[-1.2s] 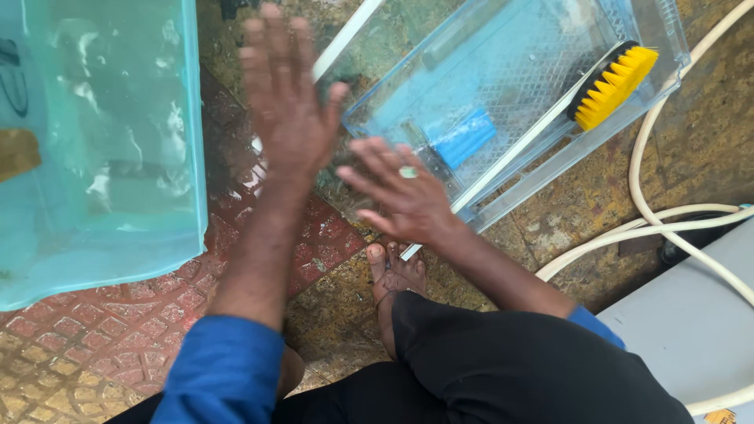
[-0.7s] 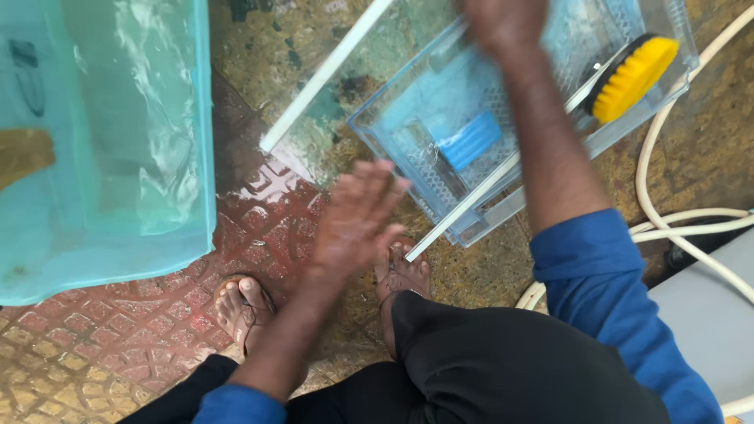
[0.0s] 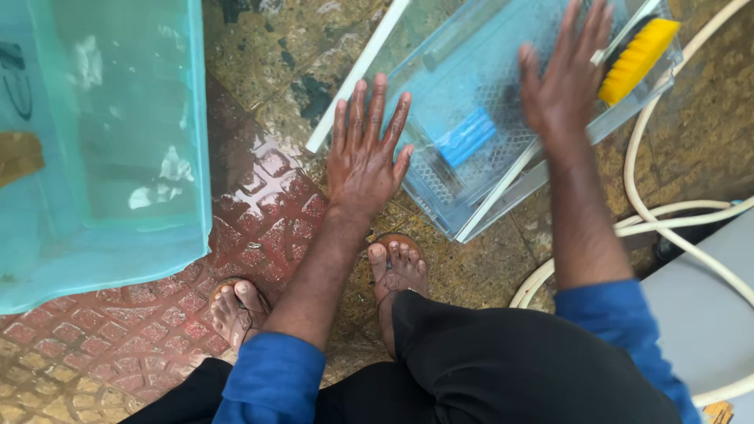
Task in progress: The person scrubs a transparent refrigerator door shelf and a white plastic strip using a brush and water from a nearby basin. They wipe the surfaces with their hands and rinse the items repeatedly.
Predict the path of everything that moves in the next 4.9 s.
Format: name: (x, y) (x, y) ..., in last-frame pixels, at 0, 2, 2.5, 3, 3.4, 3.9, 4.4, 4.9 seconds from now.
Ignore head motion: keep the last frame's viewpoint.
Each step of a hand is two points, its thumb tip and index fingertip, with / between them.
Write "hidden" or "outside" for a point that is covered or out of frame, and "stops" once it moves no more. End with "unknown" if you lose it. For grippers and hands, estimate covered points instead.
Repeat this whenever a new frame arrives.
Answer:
clear glass refrigerator shelf with white edge strips: (471, 88) (493, 74) (485, 73) (485, 77) (484, 79) (482, 79) (502, 88) (473, 65)
left hand: (413, 143)/(403, 87) (333, 145)/(331, 120) (328, 142)/(328, 120) (332, 144)/(332, 120) (332, 140)/(332, 117) (339, 140)/(342, 123) (336, 159)/(338, 139) (311, 128)/(325, 143)

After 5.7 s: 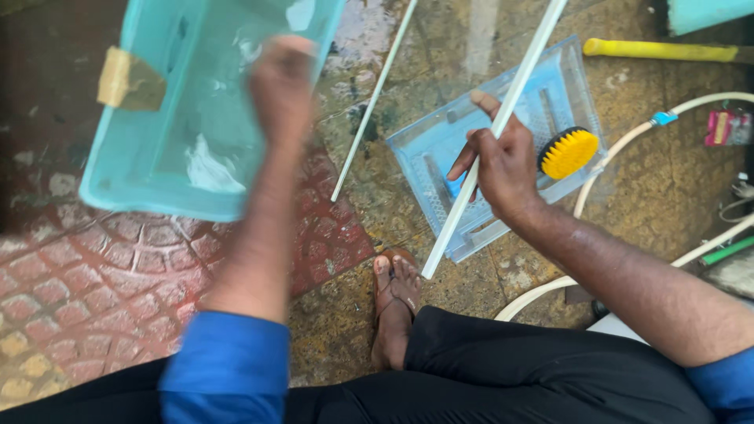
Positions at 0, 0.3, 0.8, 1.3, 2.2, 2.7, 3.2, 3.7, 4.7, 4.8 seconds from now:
clear glass refrigerator shelf with white edge strips: (436, 100) (438, 113) (426, 119) (415, 117) (416, 111) (412, 113) (408, 116) (404, 116) stops
left hand: (301, 48)/(304, 54) (203, 51)/(223, 54) (334, 11)/(352, 32) (357, 3)/outside (433, 71)/(456, 83) (225, 55)/(248, 66) (272, 32)/(283, 34) (373, 105)/(391, 144) (360, 138)/(371, 141) (288, 84)/(293, 80)
right hand: (477, 135)/(475, 101) (472, 148)/(470, 116) (466, 149)/(463, 117) (457, 142)/(454, 111) (459, 119)/(452, 109) (456, 128)/(452, 100) (452, 124)/(449, 98) (444, 116)/(443, 92) stops

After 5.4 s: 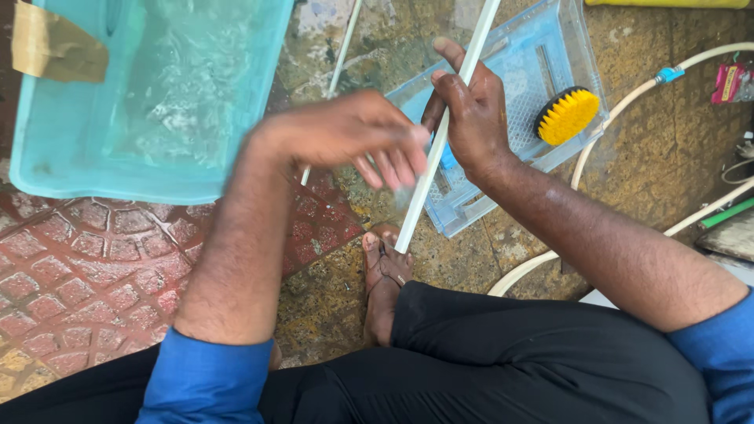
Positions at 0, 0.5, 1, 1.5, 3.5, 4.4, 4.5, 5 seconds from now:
clear glass refrigerator shelf with white edge strips: (391, 80) (399, 80) (399, 83) (399, 79) outside (360, 100) (350, 102) (367, 89)
left hand: (405, 125)/(407, 155) (196, 11)/(218, 42) outside (393, 24)/(410, 1) unknown
right hand: (442, 74)/(438, 45) (449, 76)/(447, 46) (451, 78)/(448, 48) (448, 80)/(441, 52) (582, 143)/(560, 111) (432, 32)/(422, 39) (418, 26)/(413, 33) (431, 85)/(449, 9)

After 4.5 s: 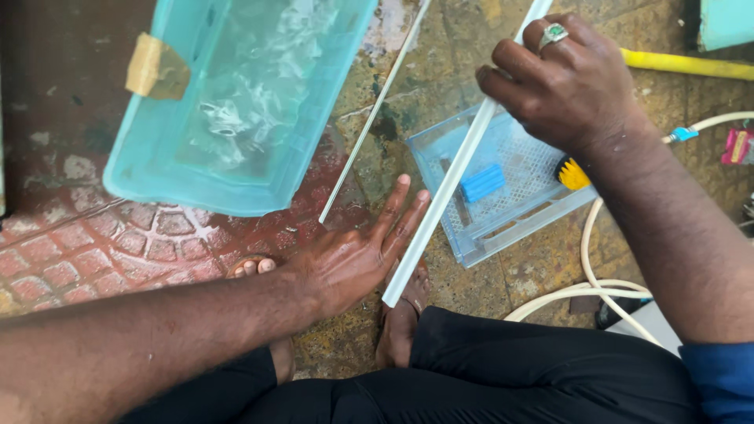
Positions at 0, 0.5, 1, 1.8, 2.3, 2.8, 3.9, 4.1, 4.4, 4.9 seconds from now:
clear glass refrigerator shelf with white edge strips: (426, 124) (438, 114) (461, 117) (451, 107) (442, 111) (438, 115) (436, 101) (431, 108) stops
left hand: (352, 260)/(425, 199) (386, 272)/(441, 191) (270, 42)/(269, 57) outside (451, 41)/(466, 43) (280, 18)/(297, 33) (467, 199)/(453, 218) (353, 89)/(355, 86) (276, 42)/(277, 72) (412, 133)/(404, 122)
right hand: (498, 67)/(492, 72) (498, 117)/(516, 56) (503, 143)/(525, 89) (497, 135)/(516, 89) (489, 137)/(507, 86) (490, 137)/(507, 91) (490, 125)/(507, 75) (486, 119)/(503, 80) (486, 124)/(502, 79) (487, 111)/(507, 74)

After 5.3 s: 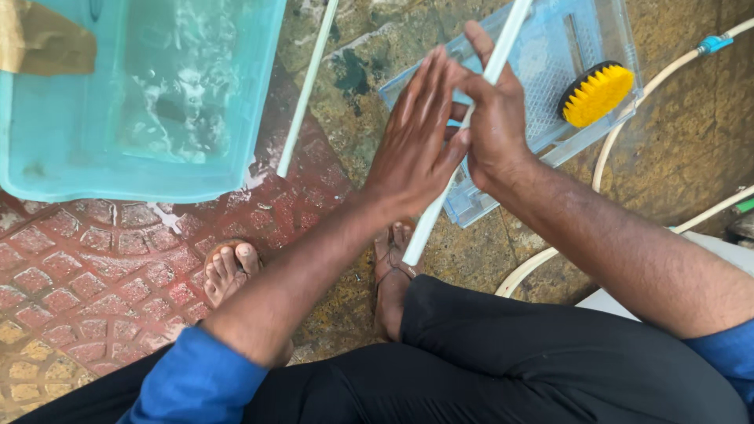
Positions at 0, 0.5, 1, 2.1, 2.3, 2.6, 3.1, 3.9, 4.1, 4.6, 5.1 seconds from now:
clear glass refrigerator shelf with white edge strips: (391, 82) (511, 69) (441, 141) outside outside outside outside outside outside outside outside
left hand: (459, 129)/(442, 69) (401, 56)/(378, 14) (170, 200)/(206, 177) outside outside outside outside outside outside outside outside
right hand: (465, 82)/(476, 30) (570, 43)/(569, 8) (512, 175)/(511, 99) outside outside outside outside outside outside outside outside

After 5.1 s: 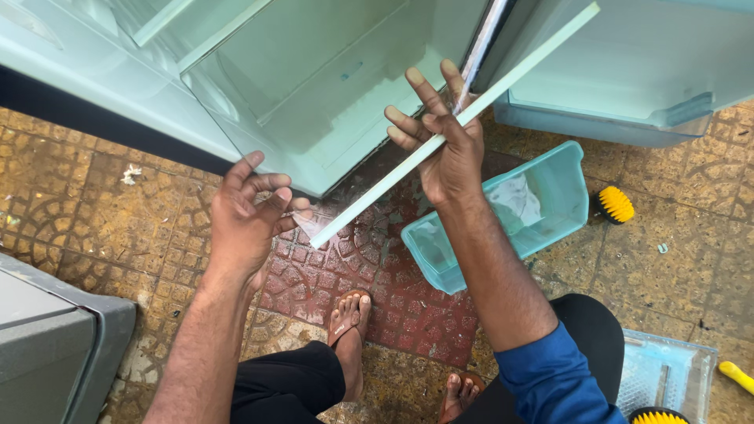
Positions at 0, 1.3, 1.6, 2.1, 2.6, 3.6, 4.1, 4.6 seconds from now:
clear glass refrigerator shelf with white edge strips: (365, 71) (260, 14) (253, 5) outside (316, 16) (505, 284) (482, 263) (468, 262)
left hand: (284, 194)/(258, 156) (353, 258)/(331, 212) (373, 255)/(359, 207) (370, 261)/(361, 214) (371, 257)/(362, 216) (374, 307)/(385, 197) (390, 296)/(405, 239) (447, 323)/(404, 233)
right hand: (429, 123)/(449, 66) outside outside outside (339, 30)/outside (658, 309)/(613, 291) (606, 185)/(628, 124) (521, 281)/(506, 283)

